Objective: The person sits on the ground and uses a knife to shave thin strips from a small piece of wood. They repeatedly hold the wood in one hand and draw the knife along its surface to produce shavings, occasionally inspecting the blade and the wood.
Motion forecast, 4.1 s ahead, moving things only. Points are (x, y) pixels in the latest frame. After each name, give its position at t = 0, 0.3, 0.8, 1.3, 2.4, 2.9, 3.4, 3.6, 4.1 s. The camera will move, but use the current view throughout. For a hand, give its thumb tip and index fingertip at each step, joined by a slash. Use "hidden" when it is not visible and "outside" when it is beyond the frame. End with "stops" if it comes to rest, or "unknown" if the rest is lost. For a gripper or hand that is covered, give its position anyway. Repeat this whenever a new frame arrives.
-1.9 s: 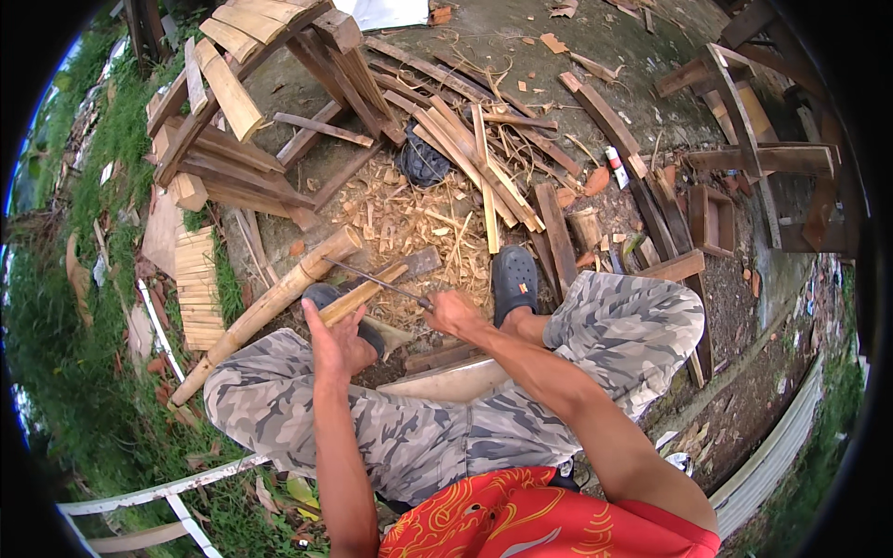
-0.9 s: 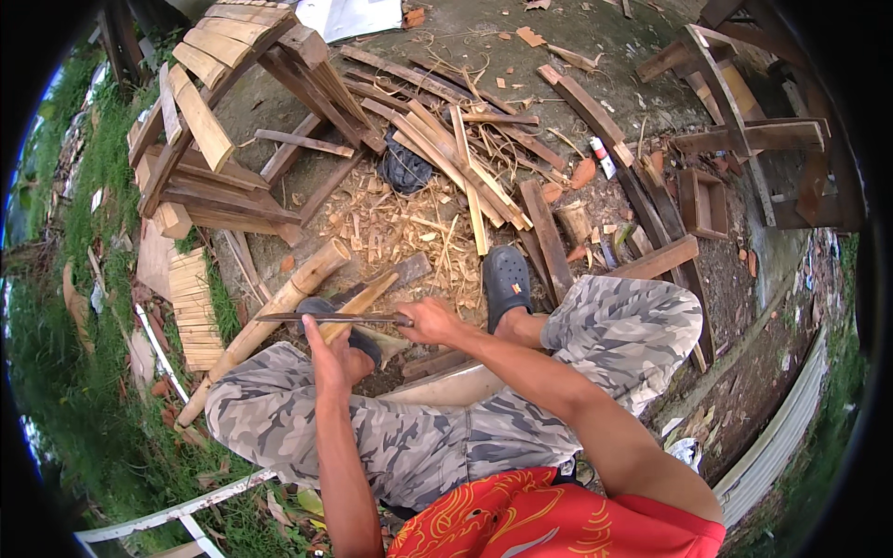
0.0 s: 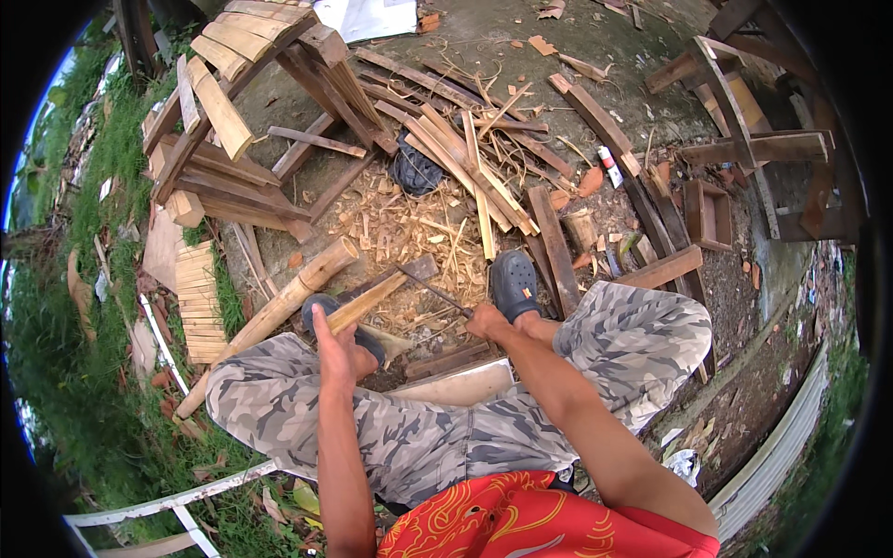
long knife with wooden handle: (435, 292) (364, 300) (359, 307) (416, 286) (416, 279) (423, 283) (422, 281) (399, 249) (432, 287)
left hand: (313, 307)/(347, 310) (315, 311)/(344, 309) (321, 318)/(358, 311) (316, 319)/(352, 316) (349, 293)/(349, 303) (335, 294)/(355, 295) (324, 296)/(350, 297) (319, 301)/(351, 301) (277, 313)/(320, 303)
right hand: (468, 328)/(475, 321) (425, 328)/(427, 321) (422, 329)/(429, 323) (442, 320)/(448, 316) (445, 312)/(450, 311) (455, 314)/(461, 313) (456, 315)/(461, 310) (436, 297)/(437, 289) (470, 319)/(474, 318)

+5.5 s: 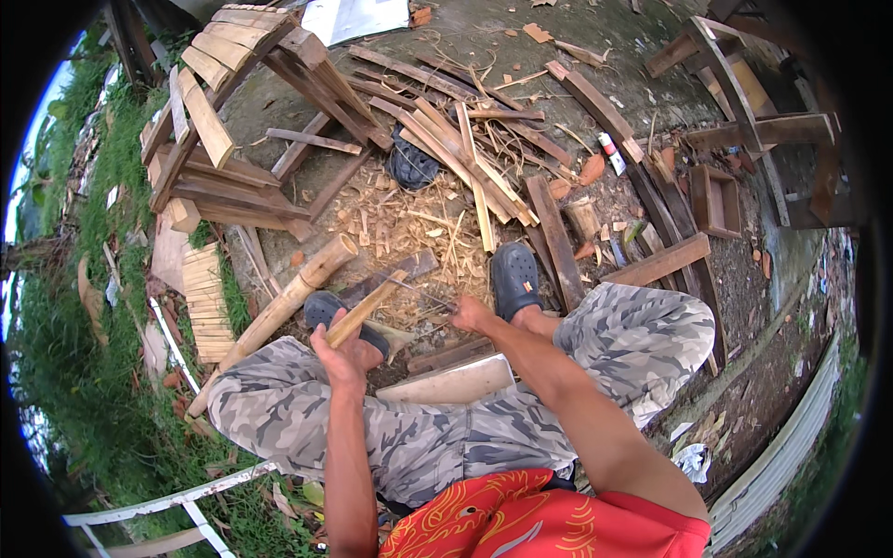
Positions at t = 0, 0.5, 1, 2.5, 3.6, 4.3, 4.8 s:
long knife with wooden handle: (423, 292) (401, 294) (399, 276) (432, 280) (419, 290) (333, 306) (337, 311)
short flat bamboo slat: (364, 308) (365, 308) (365, 299) (369, 290) (363, 307) stops
left hand: (316, 325)/(343, 309) (317, 326)/(347, 312) (300, 315)/(347, 304) (310, 295)/(353, 288) (362, 324)/(349, 313) (352, 328)/(344, 318) (356, 334)/(349, 325)
right hand: (446, 319)/(452, 314) (445, 320)/(451, 314) (428, 309)/(436, 305) (464, 311)/(470, 309) (438, 323)/(453, 312) (395, 350)/(409, 340) (402, 352)/(404, 336)

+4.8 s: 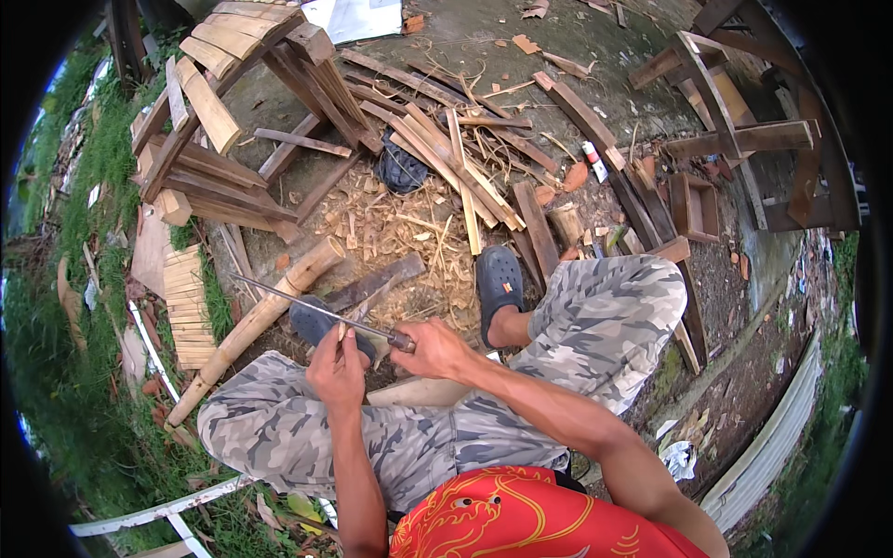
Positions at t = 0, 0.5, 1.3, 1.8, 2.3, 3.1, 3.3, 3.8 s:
long knife with wooden handle: (328, 311) (358, 298) (359, 295) (437, 290) (430, 285) (453, 269) (442, 259) (318, 301)
short flat bamboo slat: (357, 312) (356, 315) (345, 304) (352, 299) (345, 306) (334, 309) (333, 307) (340, 305)
left hand: (349, 333)/(342, 324) (345, 334)/(337, 324) (315, 328)/(307, 320) (315, 321)/(307, 315) (302, 330)/(294, 322) (307, 332)/(302, 327) (311, 328)/(305, 321) (325, 329)/(319, 319)
right hand: (395, 353)/(395, 337) (409, 338)/(415, 330) (417, 319)/(423, 311) (458, 316)/(463, 314) (449, 310)/(456, 306) (461, 294)/(471, 291) (450, 291)/(463, 287) (381, 346)/(393, 339)

